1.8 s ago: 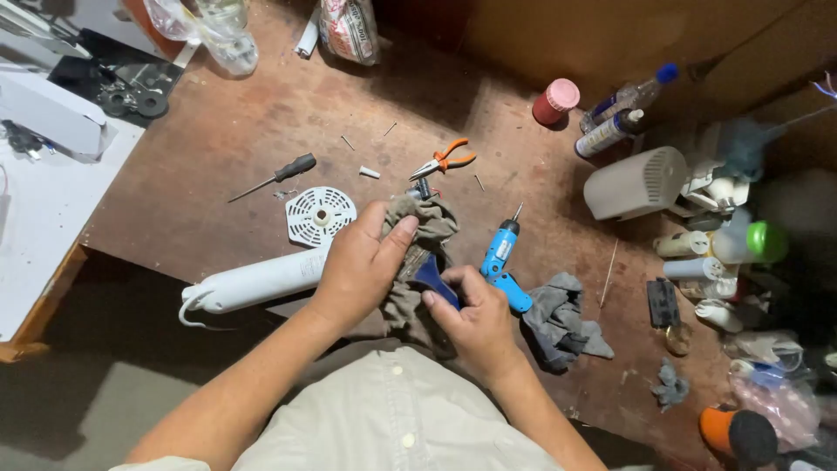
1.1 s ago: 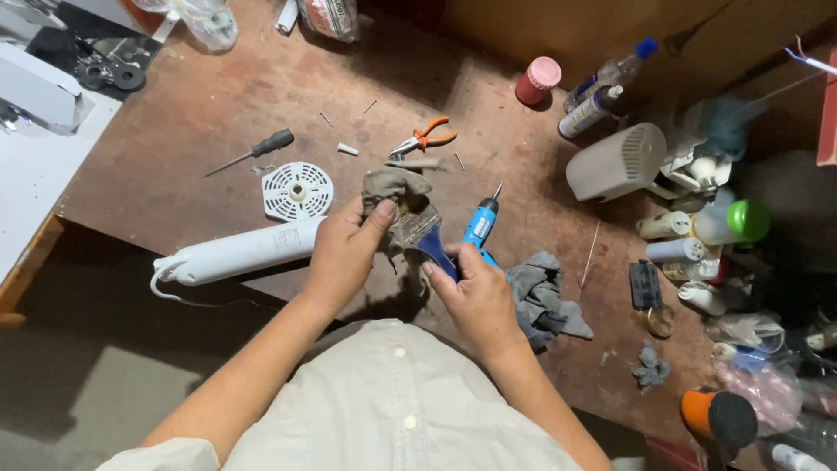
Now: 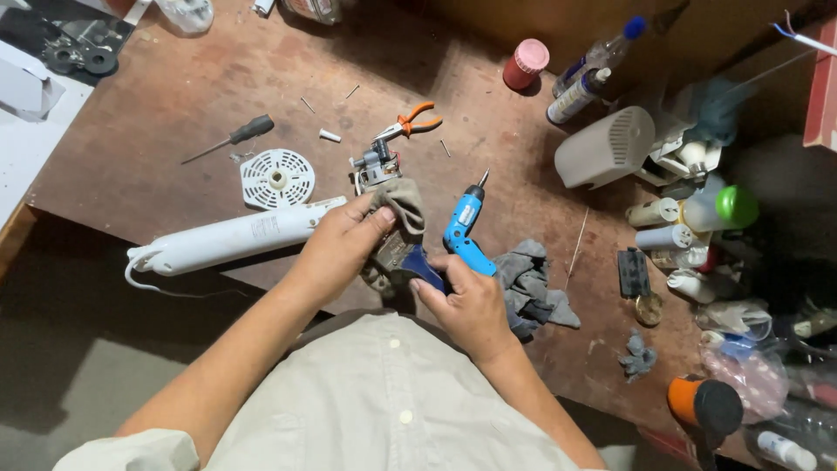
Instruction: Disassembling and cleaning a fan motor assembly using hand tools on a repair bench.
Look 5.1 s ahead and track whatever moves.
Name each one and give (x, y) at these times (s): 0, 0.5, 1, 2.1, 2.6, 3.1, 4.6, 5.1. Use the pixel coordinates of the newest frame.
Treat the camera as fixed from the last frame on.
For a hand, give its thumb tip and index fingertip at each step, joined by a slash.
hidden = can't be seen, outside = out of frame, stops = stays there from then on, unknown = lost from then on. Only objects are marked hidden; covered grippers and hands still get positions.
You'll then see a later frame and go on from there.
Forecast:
olive-grey cloth rag: (396, 222) (378, 240) (367, 231) (341, 221) (128, 209) (132, 179) stops
blue-handled paintbrush: (411, 259) (412, 240) (408, 244) (384, 260) (529, 218) (545, 228) stops
left hand: (397, 209)/(406, 203) (376, 214)/(389, 194) (376, 230)/(383, 197) (339, 192)/(343, 212) (68, 172)/(75, 184) unknown
right hand: (417, 278)/(429, 262) (431, 277)/(440, 257) (426, 281)/(437, 265) (409, 292)/(420, 274) (528, 241)/(543, 240) (443, 282)/(451, 272) (300, 145)/(309, 145) (334, 234)/(339, 232)

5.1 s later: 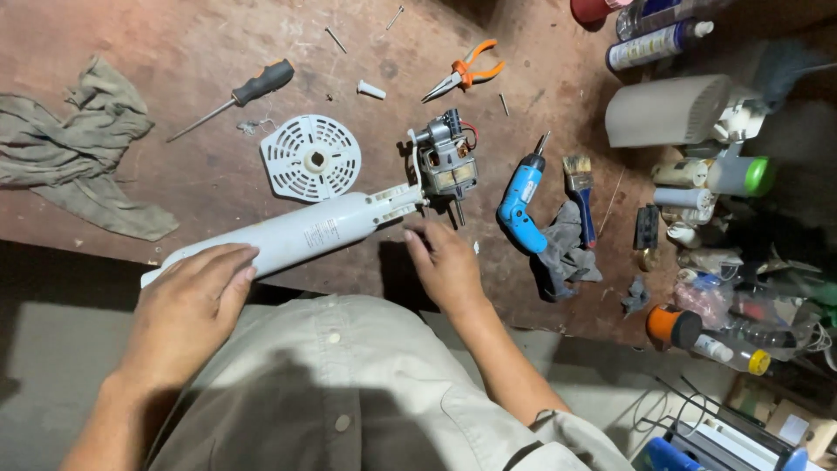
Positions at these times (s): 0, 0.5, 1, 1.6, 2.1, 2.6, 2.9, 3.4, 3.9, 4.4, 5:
blue cordless screwdriver: (521, 196) (521, 196) (514, 195) (569, 184) (562, 198) stops
fan motor with white column: (320, 232) (320, 232) (320, 232) (320, 232) (320, 232) (320, 232) (320, 232) (320, 232) (308, 209) (305, 172) (326, 208)
left hand: (247, 277)/(255, 254) (376, 262)/(374, 252) (383, 283)/(367, 273) (400, 275)/(384, 263) (419, 234)/(410, 213) (425, 212)/(414, 192) (420, 201)/(409, 183) (405, 262)/(395, 263) (289, 207)/(295, 221) (282, 155)/(276, 174) (422, 268)/(389, 246)
right hand: (408, 234)/(407, 226) (501, 251)/(507, 240) (503, 237)/(521, 209) (530, 212)/(543, 184) (442, 212)/(434, 206) (445, 207)/(436, 204) (461, 201)/(456, 188) (443, 163)/(447, 148) (460, 199)/(461, 192) (442, 252)/(441, 246) (546, 238)/(569, 201)

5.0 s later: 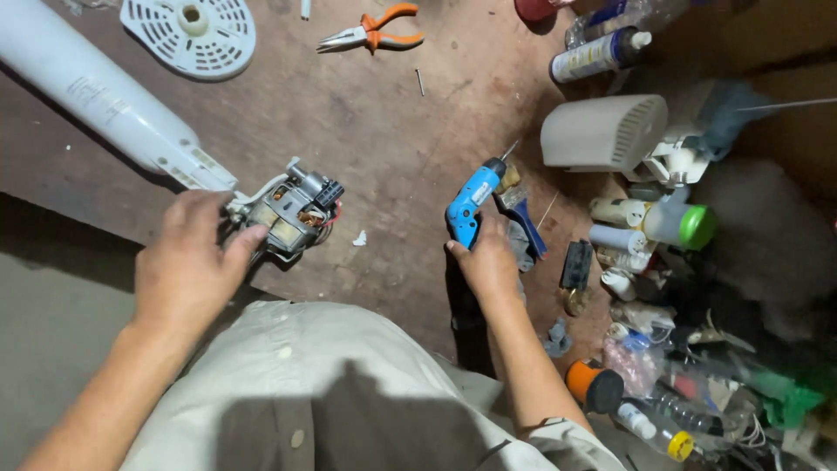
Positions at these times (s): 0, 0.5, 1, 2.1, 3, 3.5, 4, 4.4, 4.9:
blue cordless screwdriver: (471, 201) (464, 145) (398, 123) (396, 121) (381, 105) (381, 101) (387, 113) (386, 110) (385, 107)
fan motor with white column: (111, 107) (146, 121) (145, 98) (154, 106) (169, 120) (165, 116) (155, 114) (159, 120) (165, 129)
left hand: (255, 227)/(224, 193) (351, 212)/(292, 167) (345, 198)/(294, 154) (319, 189)/(297, 158) (317, 190)/(303, 164) (325, 188)/(306, 165) (322, 192)/(303, 161) (324, 193)/(301, 161) (326, 196)/(306, 167)
right hand: (452, 244)/(485, 208) (478, 182)/(476, 165) (430, 101)/(407, 124) (427, 96)/(404, 125) (402, 87)/(410, 112) (413, 118)/(382, 121) (414, 130)/(387, 117) (416, 127)/(389, 113) (415, 125)/(395, 113)

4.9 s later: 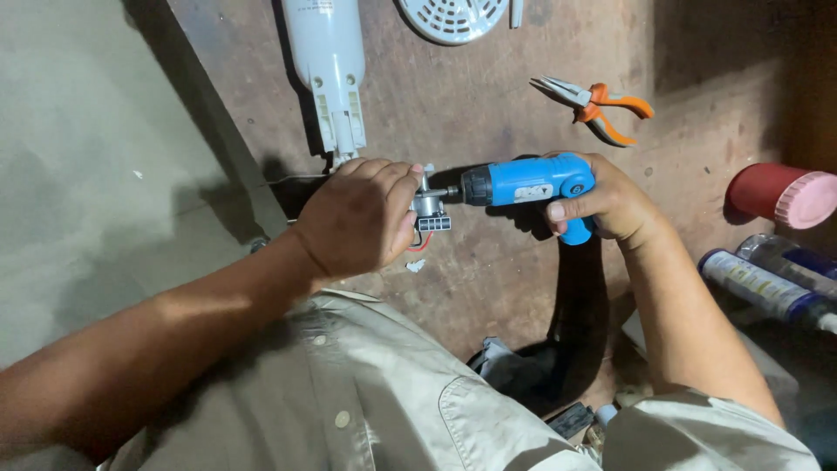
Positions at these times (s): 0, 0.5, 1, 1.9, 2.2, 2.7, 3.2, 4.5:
blue cordless screwdriver: (534, 183) (537, 181) (539, 184) (549, 225) (542, 236) stops
fan motor with white column: (327, 55) (323, 49) (319, 47) (315, 33) outside stops
left hand: (412, 215)/(418, 176) (415, 212)/(416, 177) (416, 213)/(414, 179) (412, 199)/(401, 184) (417, 163)/(403, 166) (446, 127)/(429, 112) (494, 40)/(485, 36) (313, 52)/(323, 64)
right hand: (545, 220)/(534, 189) (549, 215)/(536, 181) (551, 215)/(540, 186) (548, 249)/(561, 222) (533, 271)/(567, 257) (480, 365)/(507, 341) (403, 349)/(429, 331) (420, 313)/(415, 318)

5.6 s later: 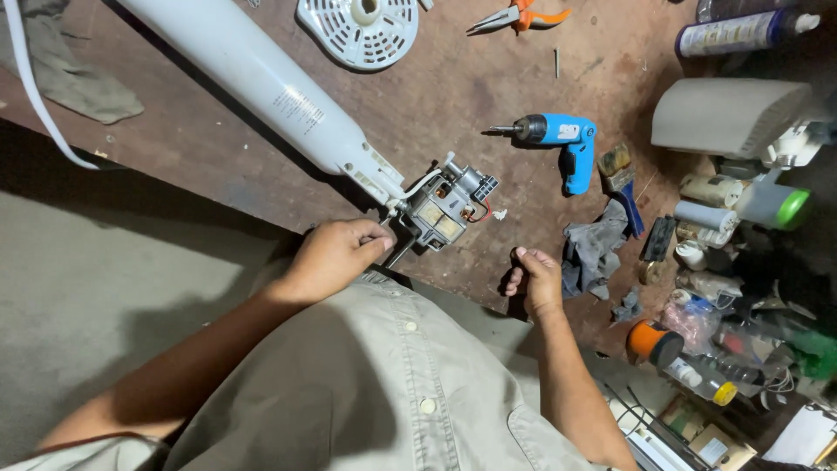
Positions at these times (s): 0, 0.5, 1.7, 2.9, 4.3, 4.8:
fan motor with white column: (296, 107) (296, 107) (296, 107) (277, 110) (285, 109) (285, 109)
left hand: (385, 244)/(388, 239) (399, 228)/(407, 216) (395, 240)/(402, 215) (401, 246)/(394, 225) outside outside
right hand: (517, 248)/(515, 256) (518, 248)/(516, 255) (514, 249)/(513, 256) (497, 265)/(493, 270) (565, 160)/(581, 130) (560, 166)/(577, 154)

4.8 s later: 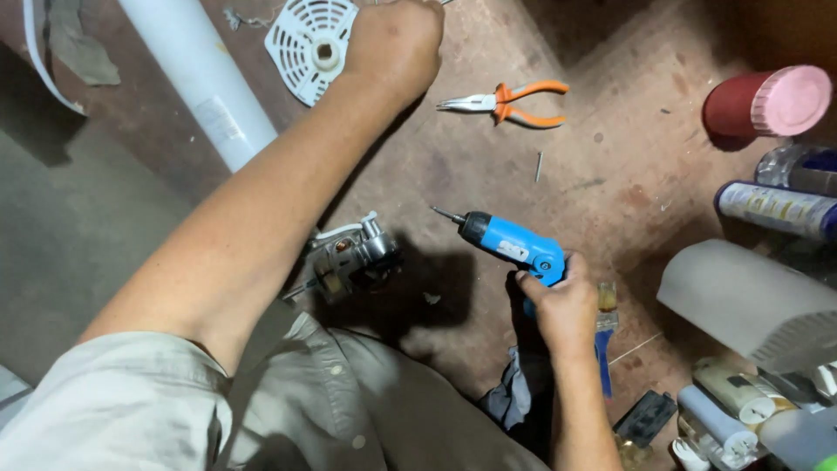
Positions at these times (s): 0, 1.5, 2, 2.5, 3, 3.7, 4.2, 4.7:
blue cordless screwdriver: (515, 247) (508, 230) (482, 198) (476, 201) stops
fan motor with white column: (220, 118) (240, 129) (239, 127) (244, 127) (248, 129) (258, 133) stops
left hand: (409, 51)/(423, 44) (384, 245)/(384, 243) (342, 243)/(374, 234) (344, 254)/(366, 236) (355, 276)/(351, 242) (364, 276)/(356, 243) stops
right hand: (518, 277)/(545, 272) (523, 262)/(545, 222) (504, 217)/(514, 184) (497, 221)/(507, 189) (505, 176)/(509, 197) (498, 179)/(502, 195) (496, 183)/(498, 196) (496, 184)/(496, 197)

